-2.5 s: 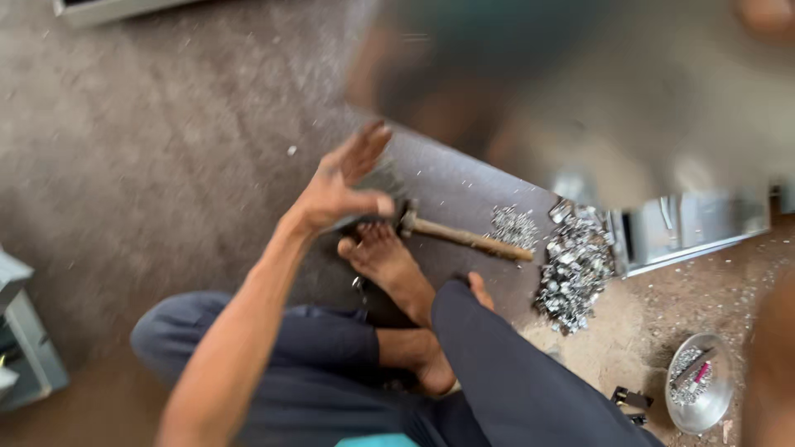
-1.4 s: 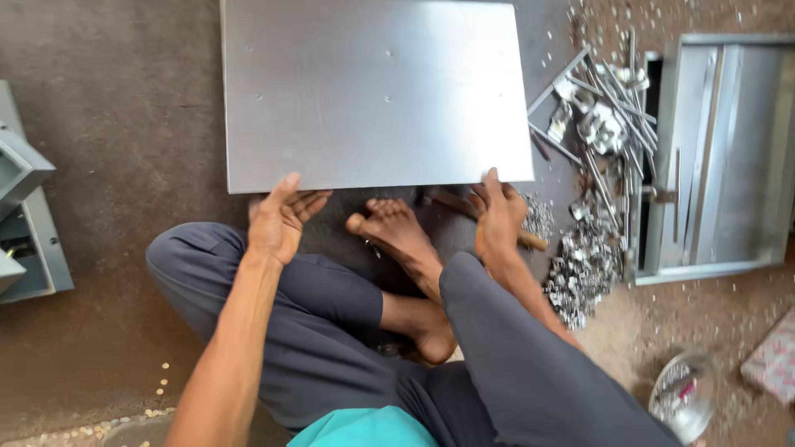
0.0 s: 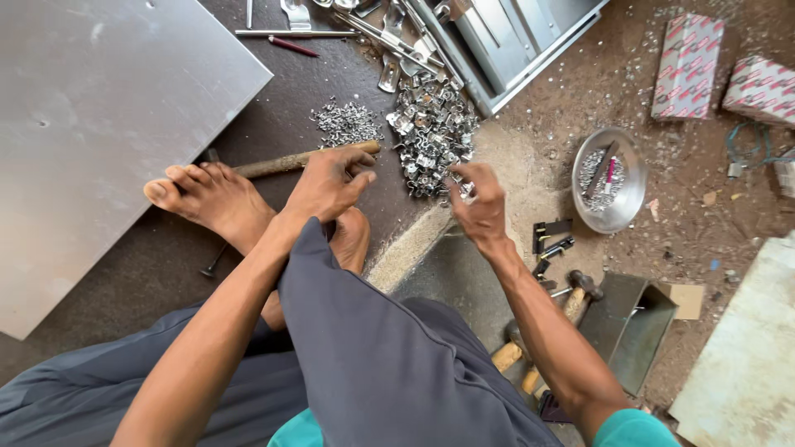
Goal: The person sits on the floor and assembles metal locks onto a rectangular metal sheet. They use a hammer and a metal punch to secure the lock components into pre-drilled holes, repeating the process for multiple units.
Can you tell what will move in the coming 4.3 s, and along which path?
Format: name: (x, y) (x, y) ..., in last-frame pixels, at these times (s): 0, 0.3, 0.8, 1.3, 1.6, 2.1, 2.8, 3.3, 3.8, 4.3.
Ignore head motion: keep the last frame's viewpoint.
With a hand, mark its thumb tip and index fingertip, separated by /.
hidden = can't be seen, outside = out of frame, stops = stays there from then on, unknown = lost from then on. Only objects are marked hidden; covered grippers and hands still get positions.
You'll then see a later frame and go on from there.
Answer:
wooden-handled hammer: (286, 163) (286, 163) (301, 171) (363, 167) (373, 191) (392, 194) stops
sliding bolt rod with hasp: hidden hidden hidden hidden hidden hidden hidden hidden (216, 34) (165, 97)
small metal guide bracket: hidden hidden hidden hidden hidden hidden hidden (95, 154) (113, 161) (128, 168)
small metal lock staple: hidden hidden hidden hidden hidden hidden (94, 185) outside outside outside
left hand: (370, 177)/(373, 159) (370, 175)/(377, 148) (252, 174)/(251, 153) (308, 152)/(291, 133) (310, 150)/(301, 136) (396, 176)/(408, 154) (168, 161)/(159, 132) (105, 168)/(72, 149) (104, 176)/(87, 165) (115, 173)/(100, 159)
right hand: (444, 176)/(449, 162) (409, 147)/(410, 139) (329, 175)/(328, 160) (383, 201)/(383, 164) (401, 221)/(397, 191) (434, 177)/(437, 169) (329, 28)/(298, 14) outside (234, 57)/(235, 69) (180, 128)/(185, 143)

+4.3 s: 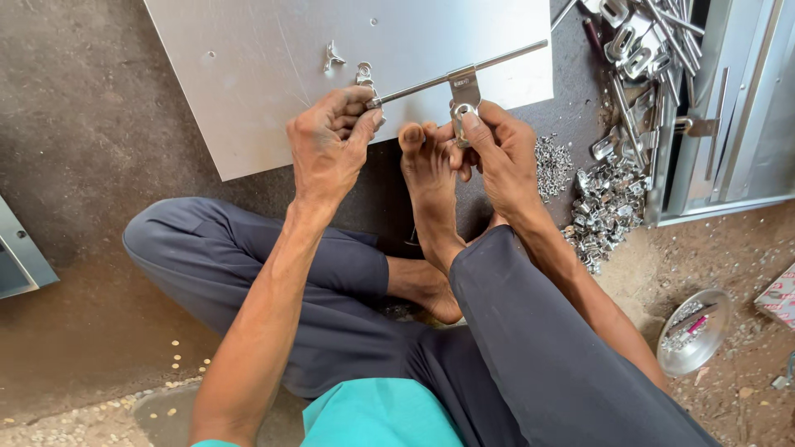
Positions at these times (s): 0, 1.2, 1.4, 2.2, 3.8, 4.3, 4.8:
sliding bolt rod with hasp: (462, 77) (425, 172) (440, 117) (339, 133) (311, 131) (311, 131) (359, 113)
maroon marking pen: (594, 37) (594, 37) (594, 37) (594, 37) hidden hidden (480, 89)
small metal guide bracket: (374, 106) (406, 185) (408, 121) (364, 141) (370, 129) stops
small metal guide bracket: (332, 57) (415, 142) (444, 78) (350, 100) (356, 53) stops
small metal lock staple: (364, 75) (364, 75) (337, 80) hidden hidden hidden hidden
left hand: (379, 111)/(373, 91) (376, 116)/(381, 78) (341, 79)/(337, 56) (360, 144)/(354, 124) (264, 96)/(222, 81) unknown
right hand: (468, 115)/(450, 123) (455, 159)/(443, 172) (467, 118)/(444, 125) (397, 108)/(390, 92) unknown

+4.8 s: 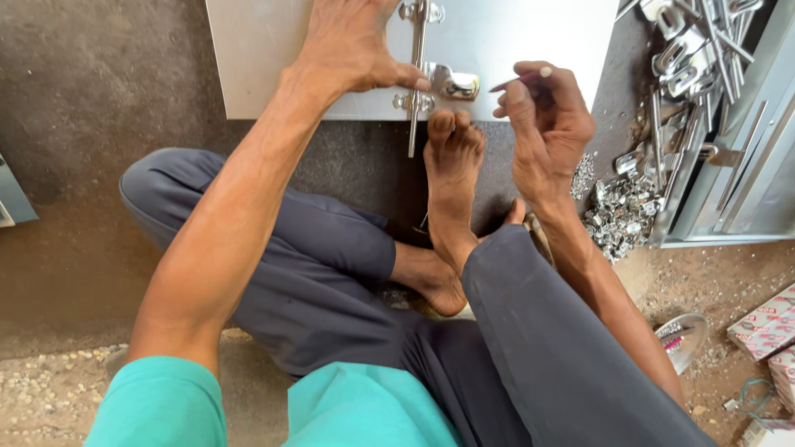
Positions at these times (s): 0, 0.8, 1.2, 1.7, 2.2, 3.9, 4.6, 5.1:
maroon marking pen: (522, 81) (481, 77) (491, 78) (450, 102) (448, 99) (474, 25) (486, 57) (494, 78)
small metal lock staple: hidden hidden hidden hidden hidden (490, 49) (464, 100) (457, 76)
left hand: (423, 88)/(406, 5) (419, 116)/(404, 18) unknown
right hand: (513, 88)/(516, 71) (475, 88)/(477, 69) (484, 94)/(488, 76) (448, 109)/(447, 94) (443, 107)/(441, 94) (467, 26)/(469, 23) (486, 91)/(466, 93) (502, 67)/(496, 67)

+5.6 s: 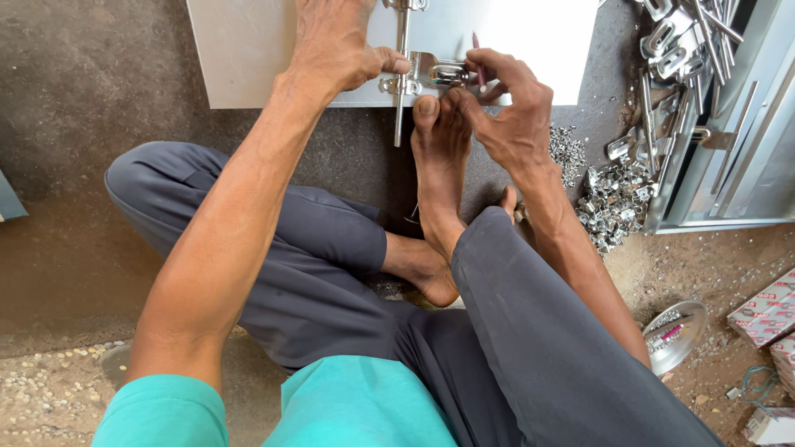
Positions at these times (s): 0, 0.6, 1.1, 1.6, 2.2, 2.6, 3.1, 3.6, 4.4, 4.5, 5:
maroon marking pen: (478, 62) (485, 52) (483, 51) (471, 50) (467, 52) (469, 50) (468, 54) (472, 43) (464, 82) (467, 75) (477, 64)
right hand: (455, 90)/(471, 49) (453, 84)/(466, 45) (453, 86)/(466, 48) (451, 85)/(465, 46) (452, 85)/(466, 48) (452, 85)/(466, 47) (451, 84)/(465, 46) (454, 83)/(468, 32) (472, 91)/(476, 78) (463, 90)/(469, 75) (467, 81)/(470, 68)

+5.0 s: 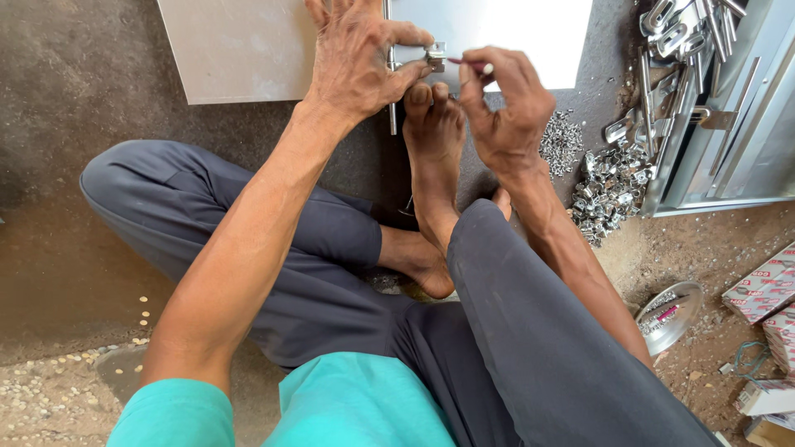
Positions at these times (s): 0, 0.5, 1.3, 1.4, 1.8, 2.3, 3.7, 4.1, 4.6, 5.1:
rectangular metal sheet: (375, 31) (375, 31) (375, 31) (375, 31) (397, 26) (404, 45) (424, 49) stops
wooden-handled hammer: (528, 211) (528, 211) (528, 211) (528, 211) (528, 211) (528, 211) (515, 167) (496, 122) (545, 135) (502, 134)
sliding bolt rod with hasp: (391, 55) (386, 57) (375, 122) (357, 141) stops
maroon marking pen: (470, 63) (469, 71) (459, 108) (533, 104) stops
round-headed metal punch: (409, 205) (409, 205) (409, 205) (409, 205) (409, 205) (409, 205) (419, 60) (425, 62) (434, 44) (457, 55)
small metal lock staple: (436, 56) (432, 60) (470, 90) (510, 111) (537, 101) stops
left hand: (420, 72)/(426, 41) (421, 74)/(422, 30) (359, 143)/(357, 114) (350, 123)/(345, 117) (284, 21)/(309, 43) (317, 87)/(329, 76) (405, 61)/(408, 38) (412, 53)/(418, 35) (417, 45)/(423, 24) (419, 54)/(440, 31)
right hand: (458, 70)/(462, 56) (466, 78)/(470, 61) (475, 103)/(483, 95) (502, 123)/(509, 115) (599, 34)/(578, 53) (550, 69)/(545, 77) (532, 233)/(534, 203) (538, 197)/(536, 184) (545, 208)/(548, 188) (543, 205)/(541, 191)

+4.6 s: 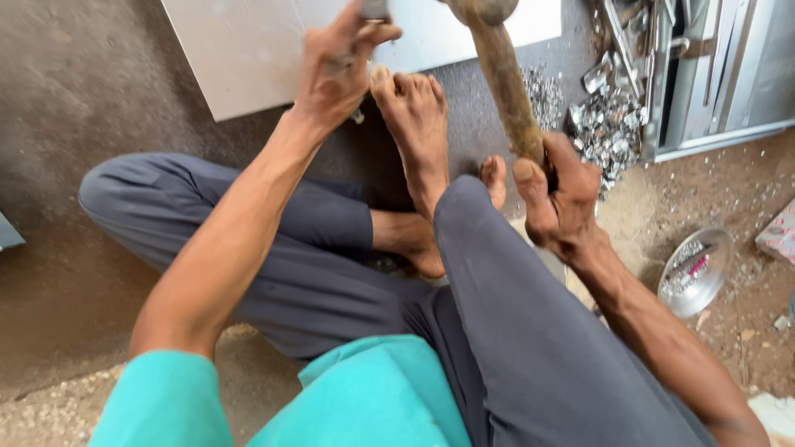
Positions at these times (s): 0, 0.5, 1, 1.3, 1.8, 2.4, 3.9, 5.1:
wooden-handled hammer: (512, 93) (474, 101) (525, 93) (611, 76) (499, 68) (496, 80) (422, 54) (466, 26)
round-headed metal punch: (375, 17) (402, 25) (407, 1) outside outside outside outside outside
left hand: (379, 30)/(378, 8) (383, 39)/(395, 12) (401, 3)/outside outside outside (425, 14)/outside outside outside
right hand: (519, 165)/(523, 146) (519, 163)/(519, 151) (524, 160)/(523, 154) (564, 163)/(557, 146) (520, 143)/(518, 138) (518, 151)/(517, 141) (442, 119)/(451, 91) (473, 102)/(480, 81)

